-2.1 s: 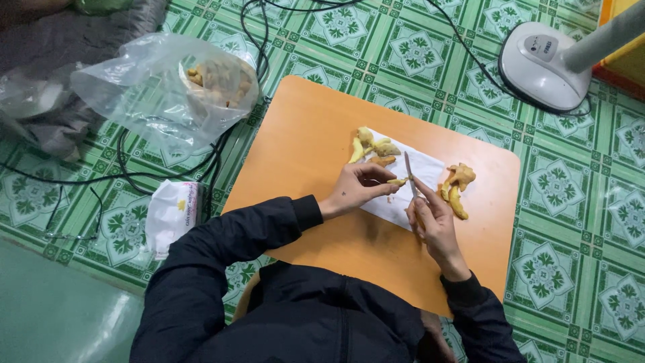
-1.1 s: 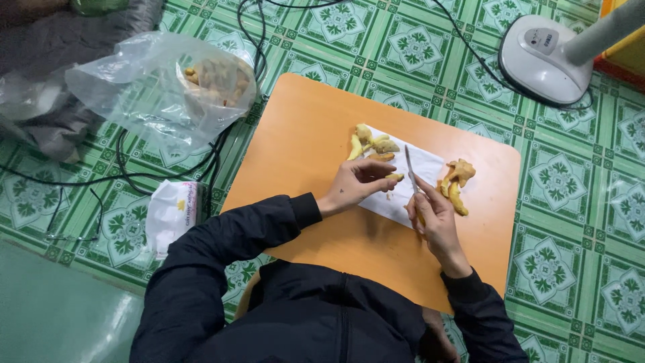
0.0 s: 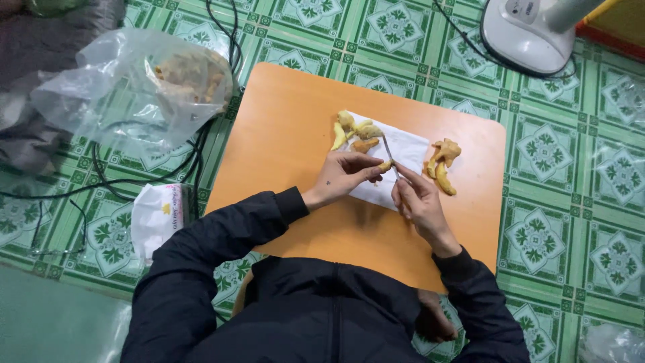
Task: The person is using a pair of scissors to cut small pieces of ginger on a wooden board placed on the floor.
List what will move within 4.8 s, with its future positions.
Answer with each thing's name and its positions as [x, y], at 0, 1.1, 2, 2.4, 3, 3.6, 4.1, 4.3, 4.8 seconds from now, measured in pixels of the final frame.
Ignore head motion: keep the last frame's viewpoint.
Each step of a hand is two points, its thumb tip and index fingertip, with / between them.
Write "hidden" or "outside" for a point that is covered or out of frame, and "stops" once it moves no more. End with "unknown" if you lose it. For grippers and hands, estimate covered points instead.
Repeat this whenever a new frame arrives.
small knife with yellow handle: [394, 167] [396, 167] [392, 168] [388, 171] [385, 177] stops
small piece of ginger: [383, 166] [385, 170] [382, 167] [379, 170] [376, 174] [376, 174] [377, 178] stops
left hand: [379, 171]/[381, 161] [378, 174]/[381, 164] [378, 171]/[381, 162] [379, 175]/[375, 160] [378, 179]/[374, 168] [378, 178]/[375, 169] [377, 181]/[377, 177] stops
right hand: [402, 182]/[397, 161] [405, 185]/[397, 165] [398, 186]/[395, 162] [397, 188]/[392, 165] [390, 192]/[389, 165] stops

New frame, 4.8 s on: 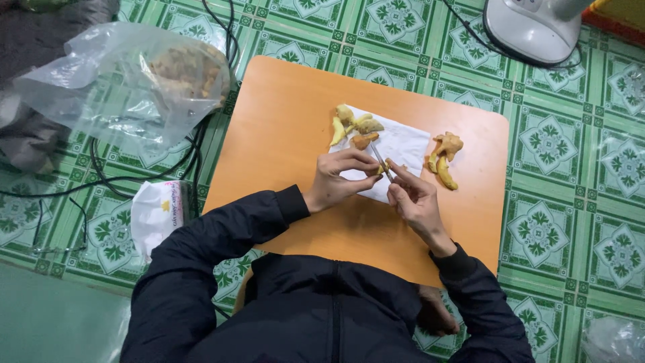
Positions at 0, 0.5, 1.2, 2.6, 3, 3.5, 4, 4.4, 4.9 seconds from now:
small knife with yellow handle: [385, 168] [387, 169] [396, 167] stops
small piece of ginger: [380, 169] [380, 170] [382, 169] [379, 155] stops
left hand: [379, 174]/[377, 168] [380, 173]/[376, 168] [379, 174]/[379, 164] [379, 162]/[376, 149] stops
right hand: [391, 185]/[388, 160] [392, 186]/[390, 162] [400, 181]/[398, 159] [405, 172]/[392, 155] [403, 173]/[387, 160] stops

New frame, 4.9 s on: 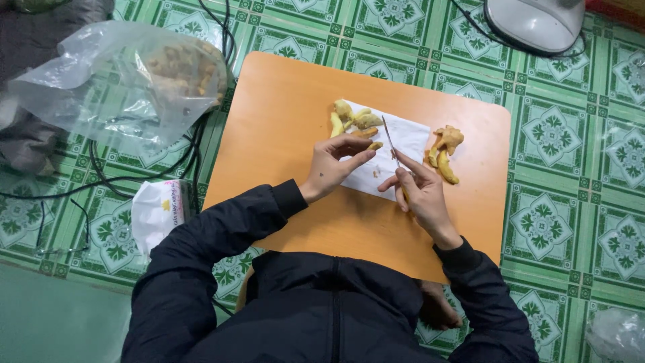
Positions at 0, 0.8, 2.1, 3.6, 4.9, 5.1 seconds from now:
small piece of ginger: [375, 145] [377, 150] [378, 155] [379, 155] stops
left hand: [376, 154]/[372, 140] [377, 159]/[373, 144] [376, 159]/[373, 155] [378, 160]/[376, 154] [378, 164]/[378, 165] [380, 164]/[378, 163]
right hand: [401, 170]/[395, 148] [407, 168]/[399, 144] [395, 172]/[388, 148] [396, 175]/[390, 150] [389, 176]/[385, 157] [394, 175]/[387, 158]

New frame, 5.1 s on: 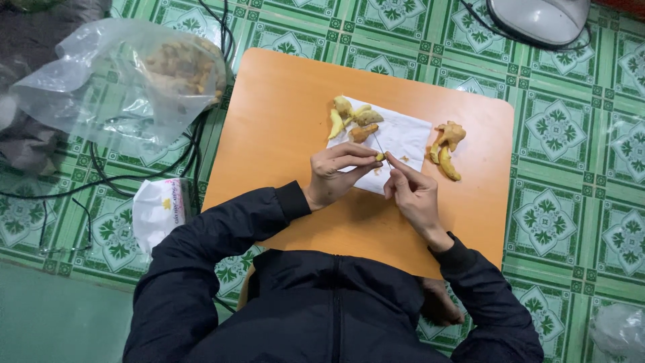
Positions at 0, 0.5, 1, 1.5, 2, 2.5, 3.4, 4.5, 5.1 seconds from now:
left hand: [379, 160]/[377, 160] [377, 157]/[375, 154] [377, 155]/[375, 149] stops
right hand: [394, 171]/[387, 154] [402, 165]/[396, 144] [395, 170]/[387, 149] [395, 171]/[386, 148] [393, 170]/[390, 142] [396, 170]/[391, 144] stops

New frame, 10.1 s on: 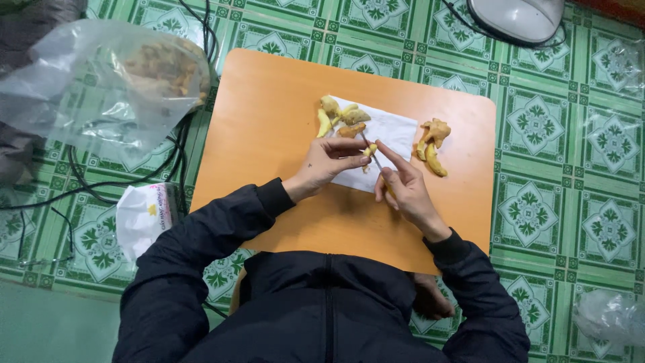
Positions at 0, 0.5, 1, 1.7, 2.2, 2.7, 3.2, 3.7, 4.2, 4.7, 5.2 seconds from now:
small knife with yellow handle: [376, 161] [375, 161] [379, 161] [375, 162] [377, 162] [379, 163] [386, 152] [379, 156] [380, 157] [380, 159] [385, 151]
left hand: [368, 161]/[366, 141] [369, 161]/[368, 142] [369, 162]/[369, 142] [368, 162]/[367, 142] [369, 162]/[367, 142] [368, 161]/[367, 144] [366, 155]/[365, 142] [362, 145]/[363, 137] [371, 156]/[369, 146] [368, 152]/[368, 143] [372, 159]/[370, 148]
right hand: [383, 168]/[378, 140] [383, 171]/[379, 141] [386, 170]/[380, 140] [383, 172]/[377, 142] [384, 170]/[379, 140] [387, 169]/[381, 140] [397, 160]/[386, 142] [388, 165]/[382, 138] [388, 165]/[381, 141] [388, 167]/[382, 140] [396, 162]/[385, 143]

